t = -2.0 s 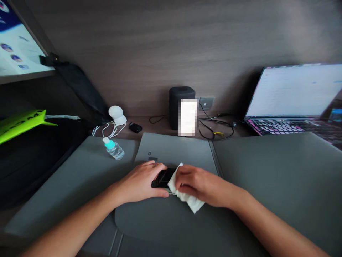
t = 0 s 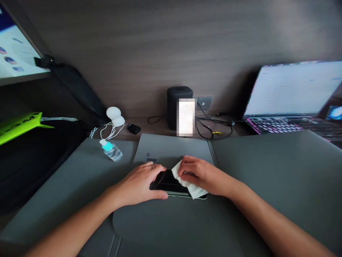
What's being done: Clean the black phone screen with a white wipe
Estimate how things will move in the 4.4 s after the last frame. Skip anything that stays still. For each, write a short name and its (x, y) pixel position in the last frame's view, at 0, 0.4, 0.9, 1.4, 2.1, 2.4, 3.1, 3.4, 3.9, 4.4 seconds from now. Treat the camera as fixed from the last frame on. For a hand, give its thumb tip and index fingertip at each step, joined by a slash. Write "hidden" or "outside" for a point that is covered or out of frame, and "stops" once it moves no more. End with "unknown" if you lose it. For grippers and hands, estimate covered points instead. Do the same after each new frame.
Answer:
white wipe: (188, 182) (185, 191) (187, 184) (170, 178) (205, 177) (208, 159) (217, 154) stops
clear glass screen protector: (173, 183) (173, 183) (173, 183) (173, 183) (173, 183) (173, 183) (178, 184) (177, 184) (177, 176) (177, 172)
left hand: (167, 195)/(166, 172) (167, 196)/(166, 173) (167, 196)/(166, 173) (167, 196)/(161, 180) (166, 195)/(165, 172) (165, 195)/(165, 172) (166, 195)/(166, 172) (165, 194)/(165, 172) (163, 176)/(165, 173) (163, 172)/(166, 174)
right hand: (181, 179)/(180, 184) (178, 184)/(178, 189) (176, 180)/(176, 184) (172, 189)/(161, 187) (199, 168)/(198, 174) (206, 156)/(201, 156) (198, 198)/(193, 173) (198, 196)/(192, 172) (197, 174)/(200, 176) (192, 176)/(190, 163)

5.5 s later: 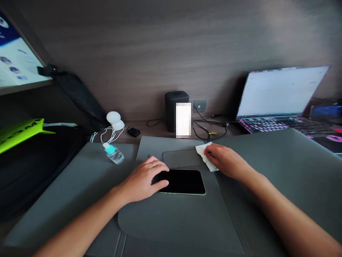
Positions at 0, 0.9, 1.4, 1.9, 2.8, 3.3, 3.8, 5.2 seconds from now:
white wipe: (206, 156) (175, 178) (171, 176) (172, 175) (174, 182) (184, 183) (185, 184) (193, 187)
left hand: (167, 180)/(171, 173) (169, 193)/(172, 164) (170, 188)/(171, 161) (170, 184)/(171, 159) (171, 195)/(172, 164) (160, 193)/(165, 169) (160, 192)/(163, 172) (160, 192)/(163, 173)
right hand: (208, 154)/(206, 158) (179, 182)/(169, 179) (176, 197)/(167, 192) (174, 207)/(165, 190) (181, 194)/(174, 193) (191, 194)/(187, 195) (191, 193)/(190, 196) (196, 195)/(198, 199)

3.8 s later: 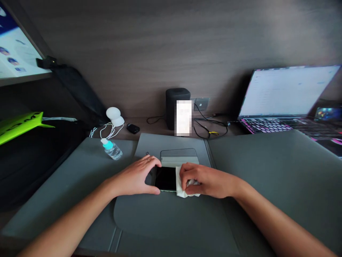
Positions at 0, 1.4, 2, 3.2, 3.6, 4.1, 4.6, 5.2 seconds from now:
white wipe: (183, 183) (190, 186) (190, 187) (190, 184) (177, 178) (169, 172) (165, 177) (175, 187)
left hand: (157, 189)/(161, 170) (157, 189)/(161, 171) (158, 189)/(162, 170) (158, 189)/(161, 170) (158, 189)/(161, 171) (159, 190)/(160, 171) (159, 191)/(166, 160) (159, 191)/(168, 167)
right hand: (188, 192)/(187, 194) (194, 194)/(196, 198) (193, 195)/(196, 200) (189, 190)/(192, 194) (179, 181)/(176, 186) (170, 182)/(162, 181) (171, 191)/(164, 191) (177, 184)/(173, 187)

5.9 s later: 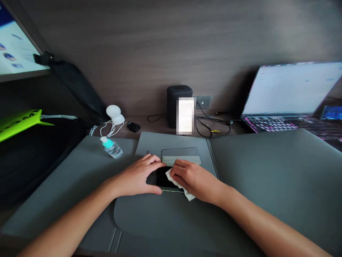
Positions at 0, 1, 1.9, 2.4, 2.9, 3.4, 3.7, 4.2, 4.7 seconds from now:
white wipe: (180, 184) (187, 187) (193, 189) (185, 193) (194, 187) (189, 193) (189, 195) (188, 188) (188, 195)
right hand: (176, 176)/(177, 181) (182, 178)/(183, 185) (183, 181)/(184, 188) (181, 183)/(183, 190) (183, 177)/(186, 185) (182, 184)/(183, 190) (183, 187)/(184, 193) (181, 178)/(181, 184) (179, 185)/(180, 190)

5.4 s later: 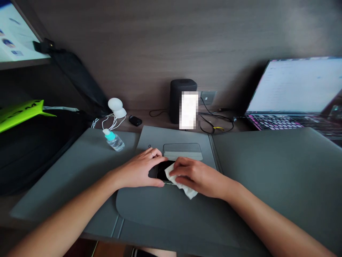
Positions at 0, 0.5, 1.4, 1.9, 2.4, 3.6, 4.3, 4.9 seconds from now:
white wipe: (180, 182) (175, 176) (175, 180) (171, 180) (175, 183) (178, 180) (180, 177) (181, 179)
left hand: (164, 184)/(171, 161) (164, 183)/(171, 161) (165, 183)/(170, 162) (163, 183)/(168, 165) (163, 184)/(170, 163) (165, 184)/(171, 162) (165, 184)/(171, 162) (168, 176)/(172, 162)
right hand: (175, 177)/(168, 178) (178, 177)/(167, 176) (173, 182)/(167, 176) (171, 183)/(163, 177) (171, 185)/(163, 176) (173, 177)/(164, 176) (178, 175)/(169, 176) (178, 177)/(174, 177)

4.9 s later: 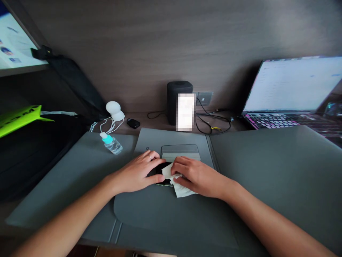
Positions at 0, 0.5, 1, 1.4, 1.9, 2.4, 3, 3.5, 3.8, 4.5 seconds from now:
white wipe: (178, 181) (174, 185) (177, 180) (176, 181) (175, 184) (190, 186) (222, 158) (239, 156) stops
left hand: (165, 178)/(169, 164) (163, 172)/(169, 163) (164, 175)/(169, 165) (164, 173)/(169, 165) (162, 173)/(169, 163) (162, 175)/(169, 163) (163, 176)/(169, 163) (163, 175)/(169, 163) (162, 176)/(169, 163) (157, 155)/(164, 149)
right hand: (175, 179)/(172, 179) (174, 184)/(170, 187) (177, 181)/(171, 183) (174, 179)/(169, 181) (178, 185)/(171, 188) (189, 185)/(184, 191) (217, 152)/(218, 157) (194, 162)/(188, 141) (194, 160)/(190, 140) (193, 157)/(189, 158)

